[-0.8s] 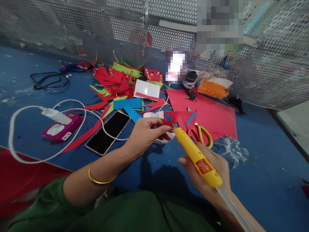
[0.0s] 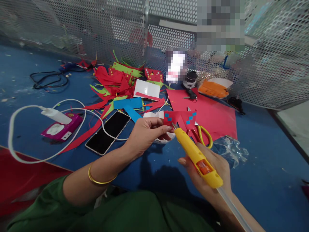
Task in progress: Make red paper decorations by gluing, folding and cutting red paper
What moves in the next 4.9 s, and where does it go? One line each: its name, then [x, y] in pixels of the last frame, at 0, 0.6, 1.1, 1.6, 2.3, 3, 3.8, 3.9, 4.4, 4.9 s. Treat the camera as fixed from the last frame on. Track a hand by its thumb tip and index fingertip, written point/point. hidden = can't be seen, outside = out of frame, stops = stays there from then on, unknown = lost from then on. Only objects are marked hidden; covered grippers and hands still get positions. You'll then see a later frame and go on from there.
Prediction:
yellow hot glue gun: [197, 157] [198, 157] [196, 156] [242, 181] [240, 145] [235, 151] stops
red paper cutout with blue squares: [180, 119] [180, 118] [179, 119] [179, 117] [173, 108] [162, 99] [158, 99] stops
left hand: [175, 127]/[172, 131] [175, 127]/[172, 130] [175, 127]/[172, 130] [173, 124]/[170, 129] [167, 117]/[162, 115] [156, 108]/[154, 109] stops
right hand: [179, 157]/[188, 161] [179, 157]/[190, 162] [179, 156]/[191, 161] [203, 175]/[206, 162] [236, 149]/[237, 147] [232, 147]/[233, 138] [156, 127]/[155, 125] [154, 127]/[155, 125] [160, 124]/[158, 127] [157, 131]/[159, 134]

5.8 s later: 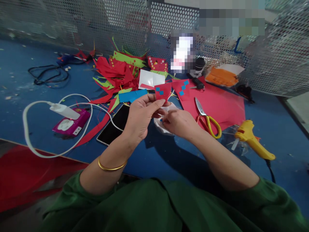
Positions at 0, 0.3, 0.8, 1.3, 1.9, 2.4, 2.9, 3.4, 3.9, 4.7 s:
red paper cutout with blue squares: [172, 88] [172, 87] [171, 87] [171, 87] [171, 88] [171, 88] [170, 87] [170, 88] [194, 98] [203, 103]
small blue paper square: hidden hidden hidden hidden hidden hidden hidden [173, 116] [213, 112] [210, 110]
left hand: [167, 99]/[163, 101] [167, 98]/[164, 101] [166, 98]/[163, 101] [165, 98]/[163, 101] [166, 99]/[163, 101] [166, 99]/[163, 101] [165, 98]/[162, 100] [167, 99]/[163, 100] [188, 106]/[180, 107] [194, 113]/[183, 115]
right hand: [163, 121]/[165, 123] [162, 121]/[165, 124] [163, 121]/[165, 124] [161, 121]/[165, 124] [162, 122]/[165, 124] [164, 121]/[165, 123] [166, 121]/[164, 122] [174, 115]/[173, 118] [216, 113]/[212, 113] [214, 110]/[211, 111]

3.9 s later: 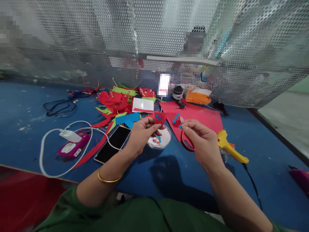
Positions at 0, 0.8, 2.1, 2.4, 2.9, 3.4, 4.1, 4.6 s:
red paper cutout with blue squares: [167, 118] [174, 121] [172, 125] [173, 127] [174, 128] [180, 130] [176, 132] [175, 131]
small blue paper square: [181, 127] [182, 125] [171, 132] [172, 133] [175, 134] hidden hidden hidden
left hand: [164, 124]/[160, 125] [169, 129]/[163, 131] [170, 134]/[169, 136] [171, 135]/[170, 137] [173, 137]/[172, 139] [174, 139]/[171, 143] [172, 135]/[171, 138] [171, 135]/[171, 138]
right hand: [182, 127]/[181, 128] [184, 125]/[183, 126] [175, 132]/[172, 131] [175, 132]/[174, 132] [178, 131]/[179, 135] [182, 130]/[185, 135] [176, 133]/[177, 137] [174, 133]/[174, 137]

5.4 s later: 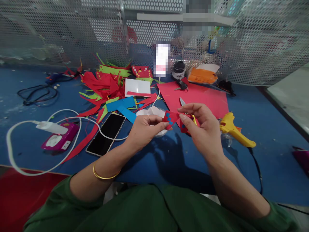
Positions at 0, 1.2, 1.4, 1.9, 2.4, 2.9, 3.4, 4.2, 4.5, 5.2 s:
red paper cutout with blue squares: [177, 119] [178, 116] [178, 118] [175, 119] [174, 120] [172, 118] [172, 114] [170, 114] [168, 115] [176, 112]
small blue paper square: hidden [170, 123] [171, 123] [170, 125] [169, 126] [165, 123] [165, 119] [163, 119] [165, 118] [169, 116]
left hand: [170, 123]/[170, 127] [169, 124]/[166, 127] [170, 124]/[168, 128] [171, 123]/[165, 124] [170, 123]/[162, 127] [165, 118]/[159, 122] [163, 113]/[160, 119] [164, 113]/[164, 123] [166, 118]/[162, 123] [160, 108]/[161, 117]
right hand: [180, 115]/[182, 110] [173, 122]/[182, 120] [174, 124]/[184, 122] [171, 125]/[180, 122] [168, 127]/[177, 122] [185, 119]/[193, 118] [181, 115]/[187, 109] [180, 116]/[186, 111] [180, 115]/[183, 112] [187, 112]/[195, 109]

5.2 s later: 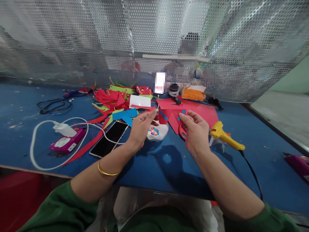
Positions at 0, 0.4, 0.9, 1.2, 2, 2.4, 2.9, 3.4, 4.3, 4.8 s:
red paper cutout with blue squares: [172, 115] [167, 116] [168, 117] [168, 119] [167, 116] [167, 116] [169, 117] [167, 115] [156, 98] [142, 76]
left hand: [159, 110]/[160, 119] [158, 114]/[157, 117] [159, 114]/[158, 118] [160, 116]/[159, 120] [165, 120]/[162, 125] [166, 120]/[162, 124] [164, 118]/[162, 123] [162, 117]/[161, 121] [148, 100]/[150, 102] [142, 78]/[140, 77]
right hand: [179, 113]/[187, 113] [176, 115]/[182, 112] [179, 113]/[176, 114] [179, 114]/[176, 120] [179, 111]/[176, 118] [173, 117]/[179, 113] [174, 116]/[182, 113] [172, 118]/[178, 113] [172, 128]/[174, 121] [174, 140]/[168, 141]

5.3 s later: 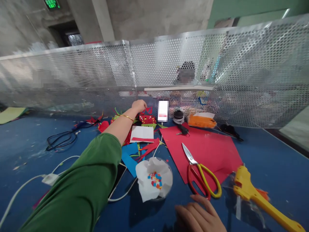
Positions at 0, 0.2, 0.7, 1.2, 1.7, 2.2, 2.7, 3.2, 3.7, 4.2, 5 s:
red paper cutout with blue squares: [148, 110] [147, 112] [148, 111] [147, 115] [150, 117] [148, 121] stops
left hand: [147, 109]/[146, 106] [147, 110]/[145, 108] [147, 109]/[145, 107] [146, 113]/[145, 110] [150, 116]/[150, 113] [147, 107]/[149, 106] [141, 124]/[141, 136] [145, 165]/[146, 162] [145, 186]/[149, 201] [132, 160]/[137, 169] [138, 159]/[140, 165]
right hand: [185, 208]/[176, 209] [186, 209]/[177, 209] [188, 208]/[178, 209] [187, 207]/[177, 209] [187, 207]/[177, 207] [184, 213]/[176, 212] [184, 212]/[180, 211] [180, 216]/[177, 215] [255, 201]/[249, 193] [201, 149]/[204, 147] unknown

